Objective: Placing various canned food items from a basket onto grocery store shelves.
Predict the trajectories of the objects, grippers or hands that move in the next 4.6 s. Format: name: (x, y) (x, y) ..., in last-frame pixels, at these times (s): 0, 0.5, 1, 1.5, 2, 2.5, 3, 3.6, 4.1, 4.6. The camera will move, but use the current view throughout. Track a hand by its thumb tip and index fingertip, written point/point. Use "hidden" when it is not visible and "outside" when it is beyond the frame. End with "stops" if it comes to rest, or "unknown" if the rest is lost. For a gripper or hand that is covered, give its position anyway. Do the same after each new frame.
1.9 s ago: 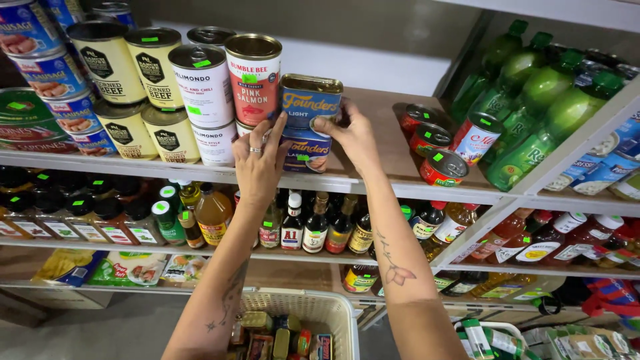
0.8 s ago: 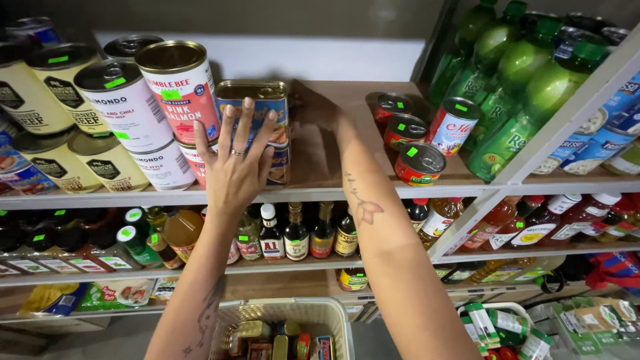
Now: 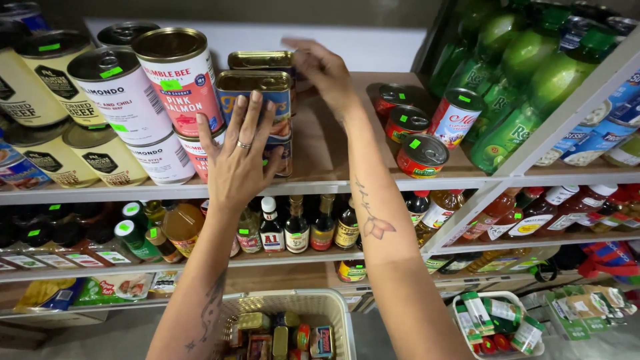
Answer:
green Prem tin: hidden hidden hidden hidden hidden hidden outside outside outside (274, 343)
white perforated plastic basket: (280, 328) (280, 328) (280, 328) (280, 328) (280, 328) (258, 351) (245, 356) (243, 351) (244, 351) outside
left hand: (278, 146)/(268, 105) (281, 146)/(271, 106) (279, 146)/(271, 105) (280, 149)/(271, 113) (282, 172)/(281, 158) outside outside outside outside outside
right hand: (291, 63)/(283, 46) (292, 63)/(280, 59) (290, 52)/(265, 55) (306, 45)/(270, 50) (345, 101)/(343, 85) outside outside outside outside (279, 357)/(285, 321)

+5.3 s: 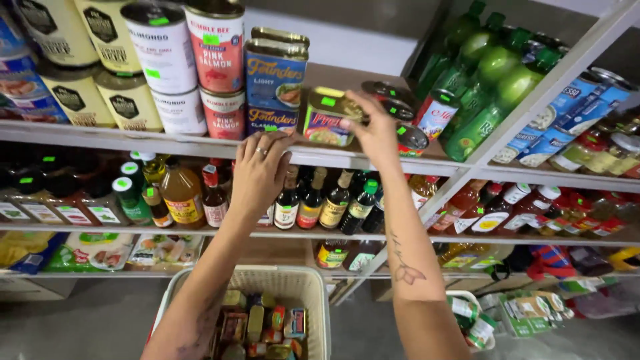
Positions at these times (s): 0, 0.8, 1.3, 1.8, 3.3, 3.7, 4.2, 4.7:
green Prem tin: (331, 118) (321, 130) (324, 128) hidden hidden (326, 125) stops
green Prem tin: (256, 320) (256, 320) (256, 320) hidden (253, 281) (335, 206) (377, 87) (342, 103)
left hand: (289, 156)/(291, 138) (304, 142)/(302, 115) (302, 144)/(303, 114) (267, 220)/(254, 223) (232, 279)/(223, 276) (327, 220)/(315, 179) (367, 155)/(360, 112) (366, 154)/(354, 117)
right hand: (342, 125)/(350, 91) (328, 139)/(344, 104) (330, 138)/(344, 107) (316, 187)/(321, 175) (263, 283)/(259, 271) (356, 223)/(358, 175) (390, 90)/(395, 72) (358, 105)/(354, 89)

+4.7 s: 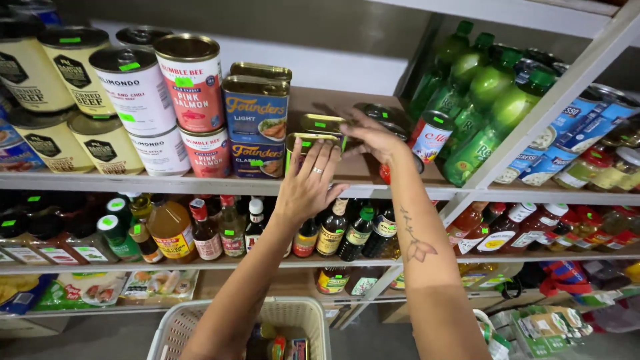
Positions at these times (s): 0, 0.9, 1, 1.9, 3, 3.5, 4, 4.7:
green Prem tin: (219, 334) (219, 334) (219, 334) (219, 334) (286, 287) (365, 174) (345, 103) (341, 104)
white perforated plastic basket: (250, 335) (250, 335) (250, 335) outside (256, 358) stops
left hand: (349, 184)/(334, 146) (290, 342)/(283, 326) outside/(278, 350) outside (267, 307)/(257, 287) (349, 192)/(333, 145) (321, 88)/(321, 89) (322, 89)/(318, 89)
right hand: (341, 130)/(337, 112) (291, 245)/(286, 241) (268, 276)/(263, 272) (258, 350)/(259, 341) (297, 310)/(297, 288) (365, 207)/(392, 146) (344, 116)/(369, 81) (334, 118)/(355, 86)

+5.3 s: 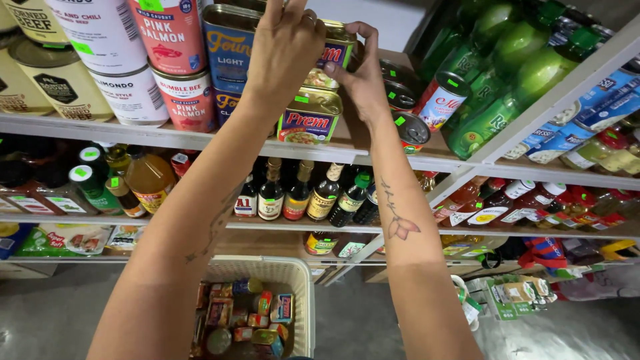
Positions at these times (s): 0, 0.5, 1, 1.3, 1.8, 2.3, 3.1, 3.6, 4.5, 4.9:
green Prem tin: (332, 55) hidden hidden hidden hidden hidden hidden hidden hidden outside
orange Prem tin: (219, 312) (219, 312) (219, 312) (219, 312) (218, 318) (217, 333) (184, 354) outside (198, 352) (281, 295)
orange Prem tin: (191, 301) (191, 301) (191, 301) (191, 301) (191, 301) hidden hidden hidden (247, 276) (355, 185)
white perforated plastic basket: (245, 312) (245, 312) (225, 321) (225, 318) (221, 320) (216, 321) (214, 328) stops
left hand: (305, 37)/(299, 31) (289, 164)/(312, 160) outside outside outside outside/(186, 356) outside/(185, 354) outside/(197, 352) outside/(177, 322) (275, 318)/(252, 201)
right hand: (321, 68)/(348, 28) (294, 189)/(303, 170) (266, 319)/(264, 316) (269, 346)/(266, 342) (222, 323)/(225, 304) (217, 336)/(227, 310) (188, 304)/(196, 299) (201, 307)/(207, 300) (270, 282)/(264, 256) (355, 204)/(410, 161)

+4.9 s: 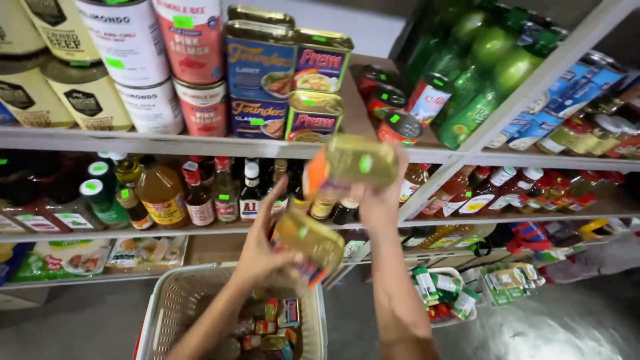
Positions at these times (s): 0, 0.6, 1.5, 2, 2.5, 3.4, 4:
orange Prem tin: (306, 248) (328, 183) (319, 183) (232, 238) (215, 286) (224, 344) (224, 311)
orange Prem tin: (352, 168) (325, 78) (316, 89) hidden hidden hidden hidden
left hand: (306, 258)/(280, 183) (337, 176)/(281, 113) (330, 180)/(281, 120) (261, 237)/(240, 221) (238, 306)/(219, 283) (241, 335)/(237, 329) (234, 318)/(220, 310)
right hand: (354, 180)/(390, 147) (326, 83)/(352, 49) (331, 103)/(348, 78) (262, 254)/(271, 218) (237, 305)/(235, 265) (272, 342)/(276, 321) (245, 320)/(242, 303)

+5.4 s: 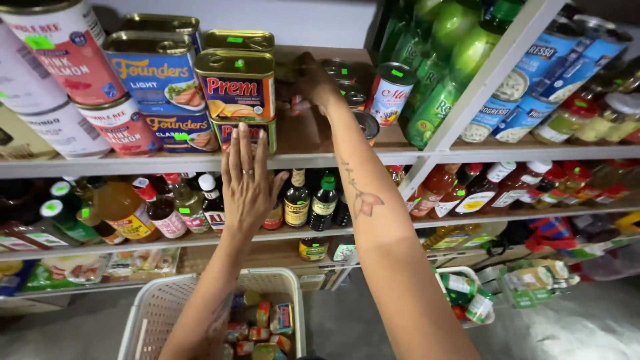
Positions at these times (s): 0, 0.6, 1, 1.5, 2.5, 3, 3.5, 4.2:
orange Prem tin: (291, 88) (281, 84) (278, 78) hidden hidden hidden hidden hidden
light blue Prem tin: (266, 352) (266, 352) (266, 352) (266, 352) (266, 352) (260, 355) (202, 348) (161, 349)
light blue Prem tin: (282, 318) (282, 318) (282, 318) (282, 318) (282, 318) (282, 318) (266, 323) (274, 333)
left hand: (286, 171)/(259, 133) (273, 156)/(250, 127) (268, 155)/(248, 127) (268, 162)/(249, 132) outside outside (193, 340)/(192, 353) (145, 339)/(154, 343)
right hand: (291, 82)/(290, 63) (284, 62)/(269, 58) (270, 67)/(261, 67) (278, 56)/(272, 52) (262, 346)/(261, 341) (262, 358)/(265, 338) (252, 324)/(259, 311) (268, 340)/(269, 319)

